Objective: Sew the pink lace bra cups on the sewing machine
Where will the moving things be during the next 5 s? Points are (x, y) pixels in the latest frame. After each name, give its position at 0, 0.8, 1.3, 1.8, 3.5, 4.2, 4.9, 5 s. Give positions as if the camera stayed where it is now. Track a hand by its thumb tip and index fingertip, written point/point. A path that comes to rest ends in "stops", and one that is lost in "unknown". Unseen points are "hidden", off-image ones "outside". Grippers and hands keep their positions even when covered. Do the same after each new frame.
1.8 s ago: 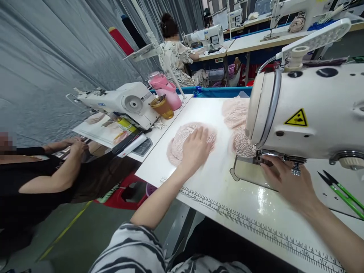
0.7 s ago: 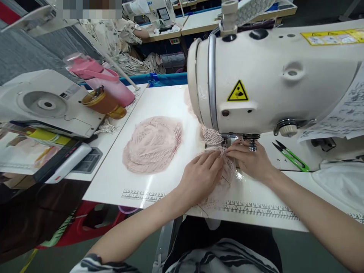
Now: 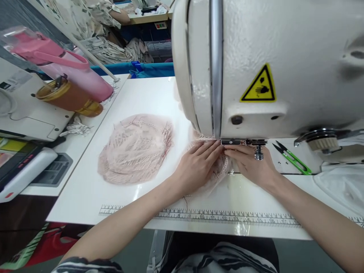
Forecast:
pink lace bra cup: (209, 170) (208, 165) (205, 162) (206, 155) (204, 153) (206, 153) (207, 148) (206, 148)
left hand: (216, 161)/(223, 147) (215, 160)/(222, 147) (204, 227)/(209, 188) (209, 173)/(203, 166) (207, 160)/(219, 149) (208, 160)/(219, 148) (215, 161)/(220, 147) (215, 161)/(220, 147)
right hand: (235, 153)/(224, 149) (237, 152)/(223, 151) (240, 156)/(225, 157) (230, 163)/(225, 168) (221, 164)/(216, 166) (229, 158)/(223, 161) (232, 155)/(225, 152) (232, 154)/(225, 152)

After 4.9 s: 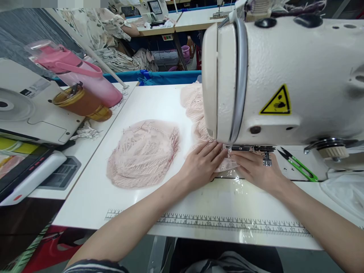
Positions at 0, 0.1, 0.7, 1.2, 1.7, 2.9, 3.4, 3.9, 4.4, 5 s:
pink lace bra cup: (214, 153) (213, 153) (209, 153) (209, 152) (208, 149) (205, 139) (204, 138) (206, 140) (208, 147) (206, 146)
left hand: (222, 166)/(226, 152) (221, 166)/(226, 152) (215, 162)/(224, 156) (215, 162)/(223, 155) (216, 161)/(222, 153) (220, 163)/(223, 154) (220, 161)/(225, 155) (217, 157)/(216, 161) (212, 165)/(218, 162) (220, 172)/(223, 167)
right hand: (239, 160)/(232, 158) (239, 160)/(232, 158) (233, 162)/(224, 165) (231, 164)/(225, 168) (234, 163)/(226, 167) (236, 158)/(231, 159) (237, 158)/(229, 157) unknown

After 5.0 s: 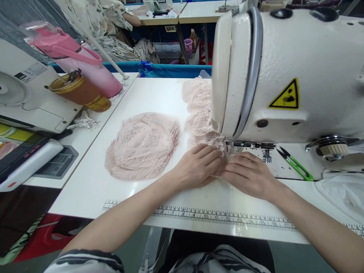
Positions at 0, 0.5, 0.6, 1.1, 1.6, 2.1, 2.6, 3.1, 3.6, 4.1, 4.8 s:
pink lace bra cup: (207, 142) (208, 142) (208, 141) (208, 141) (208, 142) (205, 140) (205, 136) (204, 132) (202, 133) (201, 132) (201, 130)
left hand: (220, 167)/(222, 162) (219, 171)/(227, 151) (219, 171)/(227, 151) (216, 172)/(227, 153) (216, 172)/(227, 152) (218, 170)/(227, 151) (223, 168)/(228, 151) (224, 167)/(230, 151) (219, 164)/(221, 161) (217, 159)/(220, 156) (218, 159)/(223, 150)
right hand: (229, 172)/(223, 175) (226, 170)/(222, 173) (226, 170)/(222, 173) (223, 173)/(220, 176) (223, 172)/(221, 177) (230, 168)/(225, 171) (238, 162)/(232, 168) (243, 157)/(234, 160) (234, 163)/(226, 166) (232, 161)/(224, 164) (240, 155)/(230, 158)

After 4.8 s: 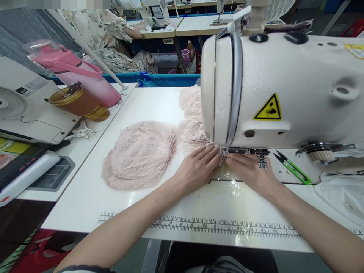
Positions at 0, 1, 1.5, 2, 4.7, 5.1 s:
pink lace bra cup: hidden hidden hidden hidden outside (149, 199)
left hand: (215, 165)/(220, 156) (215, 164)/(224, 156) (215, 165)/(223, 155) (214, 165)/(222, 153) outside unknown
right hand: (237, 161)/(228, 164) (234, 157)/(229, 155) (229, 165)/(226, 160) (229, 164)/(223, 157) (237, 156)/(234, 152) (237, 154)/(234, 151)

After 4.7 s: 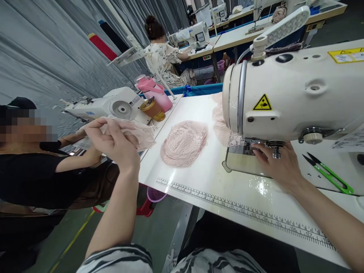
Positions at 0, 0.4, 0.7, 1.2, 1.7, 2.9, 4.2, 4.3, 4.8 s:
pink lace bra cup: (130, 135) (187, 165) (225, 185) (234, 185) (231, 180) (233, 181) (229, 171) (229, 171) (229, 167)
right hand: (257, 150)/(255, 148) (257, 149)/(255, 147) (257, 148)/(254, 147) (258, 156)/(248, 155) (252, 155)/(252, 156) (266, 151)/(255, 152) (255, 155)/(250, 145) (256, 156)/(251, 146) (262, 154)/(252, 147)

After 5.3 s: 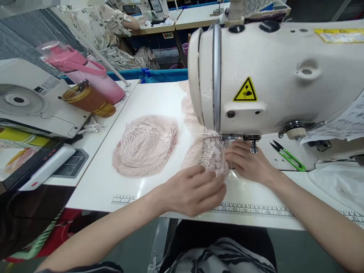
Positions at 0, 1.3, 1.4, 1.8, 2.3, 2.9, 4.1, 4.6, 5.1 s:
pink lace bra cup: (207, 159) (207, 152) (206, 151) (204, 153) (206, 152) (207, 148) (201, 145) (203, 145) (204, 143)
left hand: (219, 190)/(222, 185) (215, 163)/(215, 169) (215, 164)/(218, 166) (215, 168)/(220, 162) (221, 171)/(221, 161) (219, 165)/(224, 159) (205, 158)/(214, 153) (215, 159)/(220, 147) (218, 159)/(222, 149)
right hand: (238, 155)/(227, 160) (229, 167)/(223, 167) (229, 165)/(222, 165) (227, 162)/(221, 164) (229, 160)/(223, 161) (232, 155)/(226, 154) (226, 156)/(219, 160) (231, 153)/(223, 153) (231, 151)/(223, 148)

